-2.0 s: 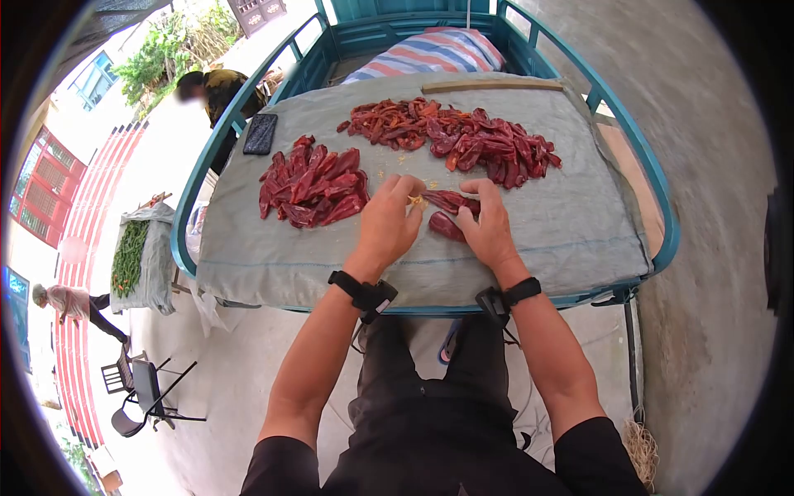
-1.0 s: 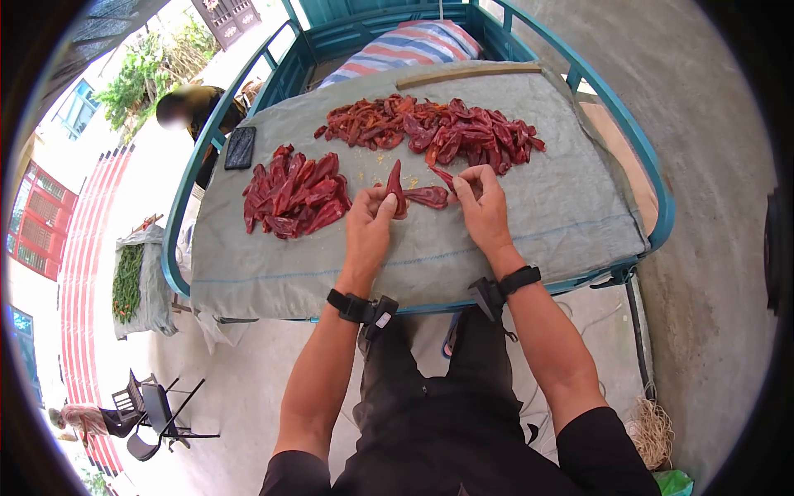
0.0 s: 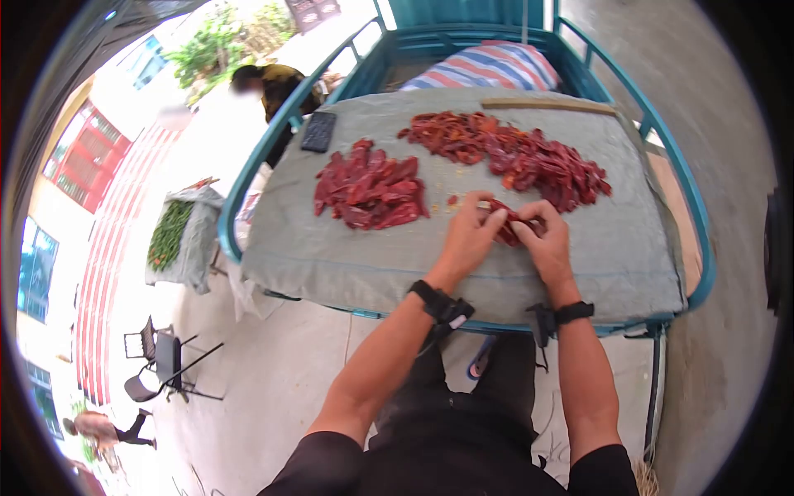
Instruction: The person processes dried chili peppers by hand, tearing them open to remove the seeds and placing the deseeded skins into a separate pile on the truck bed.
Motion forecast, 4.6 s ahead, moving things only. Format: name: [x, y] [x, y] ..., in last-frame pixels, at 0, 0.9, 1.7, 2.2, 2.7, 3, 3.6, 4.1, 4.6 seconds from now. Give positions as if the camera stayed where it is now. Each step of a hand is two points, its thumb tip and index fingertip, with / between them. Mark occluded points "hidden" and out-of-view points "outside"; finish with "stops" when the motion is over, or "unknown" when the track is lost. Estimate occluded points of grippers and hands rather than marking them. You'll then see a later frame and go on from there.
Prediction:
dried red chili pepper: [501, 223] [428, 187] hidden hidden hidden hidden hidden hidden hidden
dried red chili pepper: [509, 215] [428, 170] hidden hidden hidden hidden hidden hidden hidden
dried red chili pepper: [499, 218] [499, 218] [499, 218] [510, 222] [511, 221] [509, 219] [395, 169] hidden hidden
left hand: [501, 214]/[495, 200] [416, 174]/[410, 178] [367, 170]/[357, 157] [495, 222]/[501, 211] [497, 219]/[496, 209] [497, 221]/[498, 208] [382, 177]/[376, 166] [382, 180]/[382, 171] [448, 237]/[448, 230]

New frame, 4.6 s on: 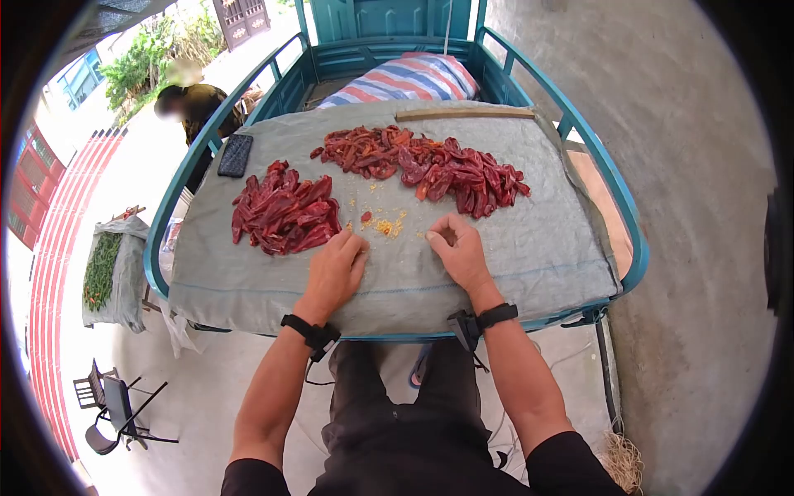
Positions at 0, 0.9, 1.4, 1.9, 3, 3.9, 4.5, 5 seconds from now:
broad dried red chili pepper: hidden [426, 198] [422, 235] [431, 240] [437, 239] [432, 248] [438, 237] [438, 237]
pair of dried red chili peppers: hidden [420, 198] [408, 226] [412, 232] stops
right hand: [429, 235]/[433, 235] [428, 215]/[423, 187] [413, 256]/[406, 211] [435, 260]/[429, 228] [446, 247]/[449, 230] [438, 255]/[441, 245] [446, 245]/[450, 239] [444, 246]/[448, 240]

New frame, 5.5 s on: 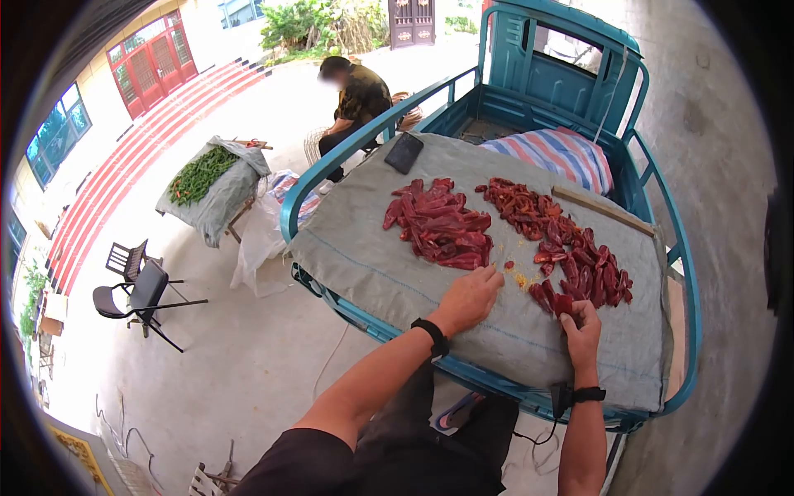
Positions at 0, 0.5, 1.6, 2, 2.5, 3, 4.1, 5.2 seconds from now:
broad dried red chili pepper: [563, 305] [571, 298] [541, 292] [518, 280] [502, 259] [466, 231] hidden hidden
pair of dried red chili peppers: [542, 295] [542, 295] [542, 295] [542, 295] [542, 295] [542, 295] [545, 302] [518, 301]
left hand: [497, 291]/[498, 285] [502, 291]/[499, 286] [523, 305]/[523, 302] [501, 288]/[497, 283] [486, 268]/[484, 263] [457, 231]/[453, 223] [534, 305]/[542, 296] [516, 311]/[520, 296]
right hand: [563, 315]/[568, 311] [567, 306]/[572, 303] [545, 308]/[549, 303] [574, 316]/[578, 314] stops

